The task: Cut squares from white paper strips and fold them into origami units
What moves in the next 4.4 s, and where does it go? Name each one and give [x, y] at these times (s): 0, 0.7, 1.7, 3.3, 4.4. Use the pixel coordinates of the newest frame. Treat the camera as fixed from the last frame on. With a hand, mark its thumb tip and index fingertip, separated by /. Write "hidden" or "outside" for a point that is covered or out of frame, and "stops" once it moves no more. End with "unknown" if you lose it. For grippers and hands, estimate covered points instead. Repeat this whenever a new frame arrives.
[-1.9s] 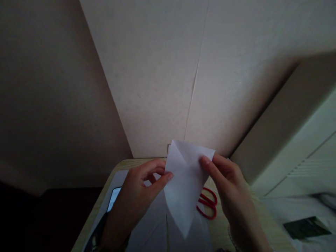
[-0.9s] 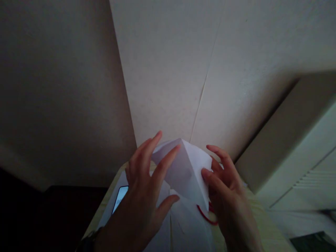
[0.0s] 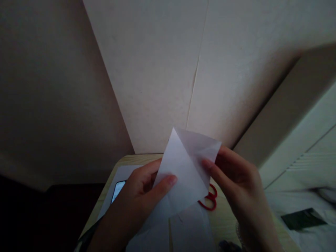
creased white paper square: [184, 172] [187, 194] [190, 185] [178, 180] [167, 159]
left hand: [183, 175]/[184, 175] [189, 179]/[187, 181] [192, 200]/[192, 176] [171, 160]/[173, 142] [155, 160]/[156, 154]
right hand: [198, 158]/[194, 157] [199, 172]/[192, 162] [199, 164]/[190, 158] [194, 192]/[178, 212] [203, 171]/[188, 159]

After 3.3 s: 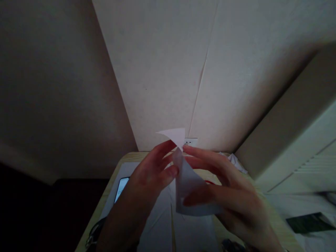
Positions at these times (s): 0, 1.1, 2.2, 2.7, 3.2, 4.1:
creased white paper square: [185, 178] [174, 157] [200, 149] [178, 155] [177, 153] [192, 145]
left hand: [179, 159]/[179, 140] [162, 158]/[165, 151] [185, 170]/[185, 141] [174, 159]/[168, 139] [176, 157]/[165, 135] [195, 172]/[191, 151]
right hand: [202, 192]/[186, 212] [210, 170]/[196, 158] [216, 149]/[213, 143] [206, 217]/[204, 152] [196, 179]/[176, 168] [188, 172]/[195, 185]

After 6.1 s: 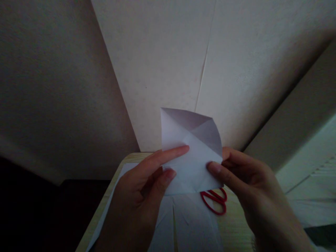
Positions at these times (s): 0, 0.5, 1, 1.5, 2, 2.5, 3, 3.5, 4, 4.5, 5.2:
creased white paper square: [191, 152] [187, 152] [189, 160] [182, 158] [182, 157] [184, 157] [185, 151] [182, 152] [204, 142] [193, 151] [198, 171]
left hand: [176, 165]/[189, 152] [171, 161]/[183, 151] [179, 164]/[184, 153] [171, 160]/[178, 151] [168, 158]/[179, 151] [171, 160]/[181, 151] [191, 170]/[183, 144] [184, 171]/[171, 140] [148, 157]/[119, 124] [188, 174]/[159, 136] [193, 179]/[196, 169]
right hand: [202, 160]/[209, 174] [202, 160]/[202, 168] [203, 160]/[209, 181] [191, 168]/[203, 183] [179, 180]/[188, 185] [186, 173]/[193, 187] [183, 175]/[193, 183] [184, 175]/[191, 189] [201, 171]/[210, 194] [194, 177]/[199, 199] [202, 164]/[199, 145]

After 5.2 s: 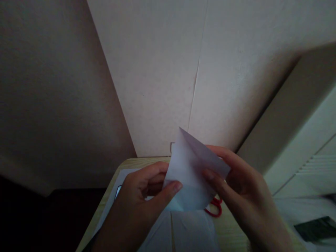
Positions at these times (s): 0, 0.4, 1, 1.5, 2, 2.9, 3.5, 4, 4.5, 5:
creased white paper square: [192, 174] [202, 179] [201, 198] [196, 186] [194, 186] [181, 176] [184, 185] [190, 192] [181, 191] [185, 196]
left hand: [188, 181]/[190, 172] [194, 185]/[198, 175] [193, 182]/[192, 170] [187, 172]/[185, 171] [189, 174]/[193, 179] [186, 172]/[177, 156] [191, 180]/[182, 164] [194, 186]/[186, 171] [185, 181]/[179, 171] [188, 186]/[180, 175]
right hand: [196, 167]/[193, 150] [205, 161]/[199, 153] [215, 183]/[189, 168] [233, 181]/[215, 152] [191, 178]/[199, 185] [180, 186]/[183, 174] [189, 173]/[197, 180] [189, 174]/[193, 180] [192, 172]/[199, 180] [198, 166]/[212, 190]

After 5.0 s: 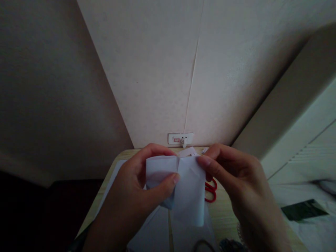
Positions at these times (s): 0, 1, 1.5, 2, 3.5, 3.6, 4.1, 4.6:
creased white paper square: [180, 183] [164, 168] [160, 166] [159, 164] [172, 172] [176, 173] [171, 164] [181, 166]
left hand: [182, 173]/[175, 163] [171, 163]/[157, 151] [165, 158]/[149, 147] [163, 156]/[148, 146] [171, 162]/[164, 160] [172, 163]/[166, 160] [165, 157]/[157, 147] [169, 164]/[158, 154]
right hand: [194, 154]/[207, 177] [170, 175]/[177, 184] [175, 166]/[179, 188] [174, 173]/[182, 199] [183, 160]/[189, 178] [190, 153]/[191, 169] [188, 161]/[191, 167] [191, 157]/[196, 172]

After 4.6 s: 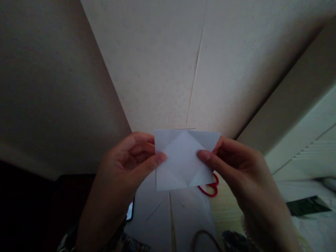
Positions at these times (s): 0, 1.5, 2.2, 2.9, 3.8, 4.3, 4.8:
creased white paper square: [185, 159] [194, 146] [184, 159] [189, 169] [183, 161] [180, 157] [176, 149]
left hand: [172, 157]/[161, 146] [168, 151]/[176, 148] [165, 150]/[172, 152] [175, 159]/[180, 152] [164, 148]/[156, 126] [177, 152]/[169, 116] [163, 146]/[166, 128]
right hand: [195, 150]/[201, 166] [202, 146]/[218, 168] [181, 169]/[195, 125] [196, 145]/[203, 165] [195, 146]/[193, 150] [191, 147]/[196, 150] [190, 147]/[194, 150]

